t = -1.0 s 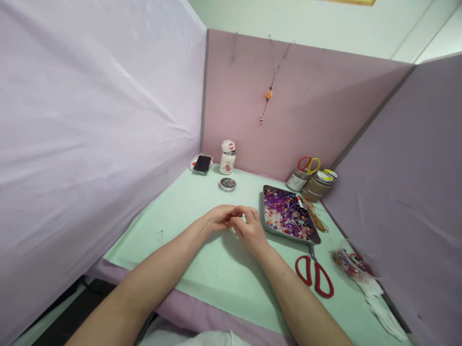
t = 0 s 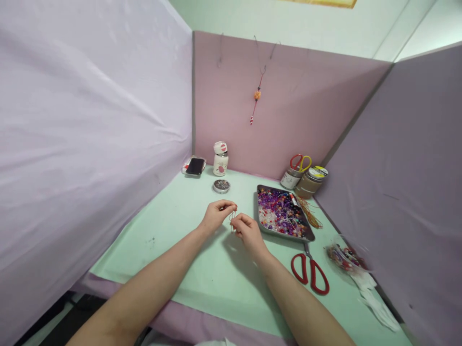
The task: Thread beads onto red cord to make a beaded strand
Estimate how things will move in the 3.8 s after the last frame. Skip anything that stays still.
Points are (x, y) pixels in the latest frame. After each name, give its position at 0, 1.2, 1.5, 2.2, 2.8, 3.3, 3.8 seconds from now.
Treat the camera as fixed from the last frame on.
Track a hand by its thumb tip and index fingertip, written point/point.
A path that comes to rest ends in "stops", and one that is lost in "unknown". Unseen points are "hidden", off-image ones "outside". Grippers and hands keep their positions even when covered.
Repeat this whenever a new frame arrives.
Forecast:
red cord with beads: (233, 217) (239, 220) (243, 223) (243, 215) (239, 216) stops
left hand: (236, 206)/(237, 207) (241, 216)/(243, 217) (243, 223)/(244, 224) (241, 218)/(242, 219) (242, 213)/(242, 212) (242, 213)/(242, 211) (239, 209)/(241, 208)
right hand: (233, 220)/(234, 226) (242, 211)/(243, 211) (265, 199)/(267, 199) (262, 200)/(264, 201) (249, 206)/(246, 206) (244, 209)/(245, 210) (242, 213)/(242, 211)

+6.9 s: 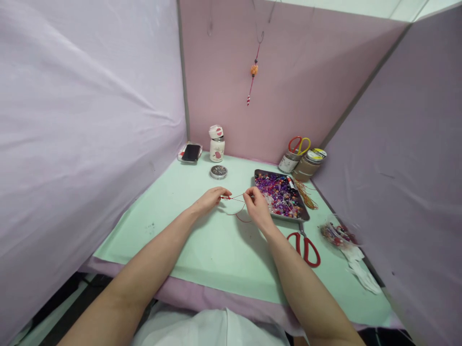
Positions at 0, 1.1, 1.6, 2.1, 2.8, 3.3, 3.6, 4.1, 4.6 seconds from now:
left hand: (227, 191)/(231, 195) (233, 198)/(234, 194) (230, 196)/(232, 191) (228, 195)/(229, 190) (232, 195)/(232, 197) (228, 192)/(222, 193) (230, 193)/(224, 194) (232, 193)/(229, 195) (236, 199)/(236, 201)
right hand: (245, 193)/(246, 196) (247, 193)/(247, 196) (246, 194)/(247, 196) (269, 188)/(269, 190) (274, 185)/(273, 184) (267, 192)/(266, 191) (254, 192)/(256, 189) (237, 201)/(236, 202) (241, 198)/(239, 200)

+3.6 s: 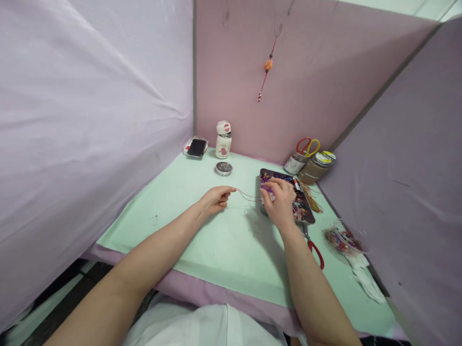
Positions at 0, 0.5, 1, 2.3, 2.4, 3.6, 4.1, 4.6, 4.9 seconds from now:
red cord with beads: (244, 194) (240, 194) (243, 197) (246, 198) (246, 199) (247, 200) (235, 204) (240, 200) (240, 201)
left hand: (236, 190)/(230, 191) (238, 190)/(235, 192) (242, 196)/(242, 198) (246, 198)/(247, 199) (246, 199)/(249, 199) (243, 198)/(243, 198) (242, 194)/(243, 195) (242, 196)/(244, 197) (243, 192)/(243, 193)
right hand: (261, 190)/(262, 187) (243, 198)/(242, 199) (247, 196)/(245, 197) (246, 198)/(248, 203) (246, 200)/(247, 203) (251, 193)/(251, 195) (250, 194)/(249, 195) (247, 196)/(246, 199) (246, 196)/(245, 194)

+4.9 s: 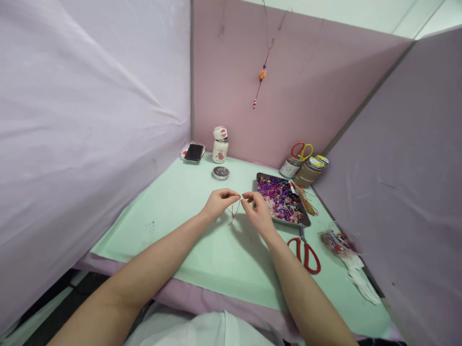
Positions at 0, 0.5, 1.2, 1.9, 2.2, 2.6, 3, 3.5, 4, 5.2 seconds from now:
red cord with beads: (237, 206) (235, 207) (232, 215) (231, 205) (233, 207) (234, 207) (237, 204) (243, 207) (245, 216) (240, 203)
left hand: (240, 197)/(240, 198) (239, 196)/(238, 197) (238, 201)/(236, 202) (234, 194)/(234, 195) (236, 195)/(235, 196) (237, 197)/(238, 198) (237, 200)/(240, 201) (244, 209)/(244, 210) (245, 218)/(245, 220) (241, 199)/(241, 200)
right hand: (243, 201)/(242, 199) (245, 202)/(243, 195) (230, 214)/(222, 214) (232, 207)/(230, 215) (234, 203)/(234, 212) (236, 202)/(235, 209) (239, 200)/(241, 197) (262, 190)/(263, 191) (277, 186)/(278, 185) (244, 194)/(240, 198)

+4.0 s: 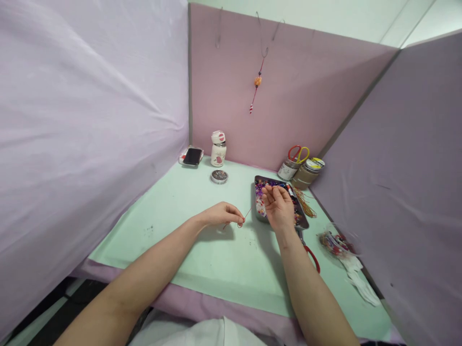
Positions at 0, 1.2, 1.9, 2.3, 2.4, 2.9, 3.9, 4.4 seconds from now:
red cord with beads: (244, 219) (238, 206) (238, 205) (235, 200) (235, 198) (238, 204) (243, 205) (243, 205)
left hand: (244, 221)/(244, 223) (239, 202)/(239, 203) (239, 201)/(240, 200) (234, 197)/(236, 194) (232, 196)/(234, 193) (238, 201)/(237, 201) (240, 203)/(237, 205) (239, 203)/(237, 205)
right hand: (274, 188)/(275, 188) (243, 197)/(239, 201) (239, 202)/(240, 205) (240, 204)/(239, 207) (240, 204)/(239, 207) (243, 202)/(240, 199) (252, 200)/(251, 201) unknown

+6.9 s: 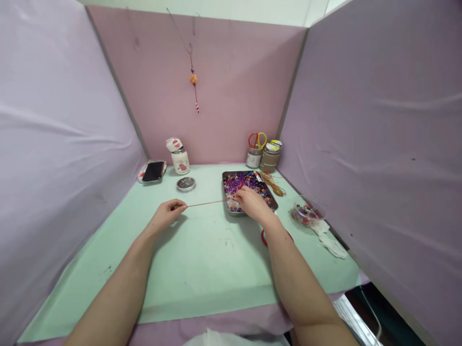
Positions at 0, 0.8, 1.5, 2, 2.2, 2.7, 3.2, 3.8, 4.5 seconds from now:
red cord with beads: (206, 203) (205, 202) (206, 201) (203, 200) (203, 198) (202, 215) (201, 222) (205, 224) (207, 226)
left hand: (189, 206)/(186, 208) (181, 208)/(182, 202) (185, 211)/(186, 200) (176, 204)/(183, 199) (174, 203)/(181, 197) (176, 207)/(182, 209) (205, 207)/(212, 212) (210, 220)/(211, 223) (209, 214)/(214, 212)
right hand: (235, 197)/(236, 202) (241, 194)/(241, 197) (243, 193)/(242, 196) (241, 189)/(244, 195) (242, 186)/(244, 192) (229, 195)/(232, 202) (215, 208)/(218, 215) (214, 215)/(217, 222) (213, 212)/(213, 217)

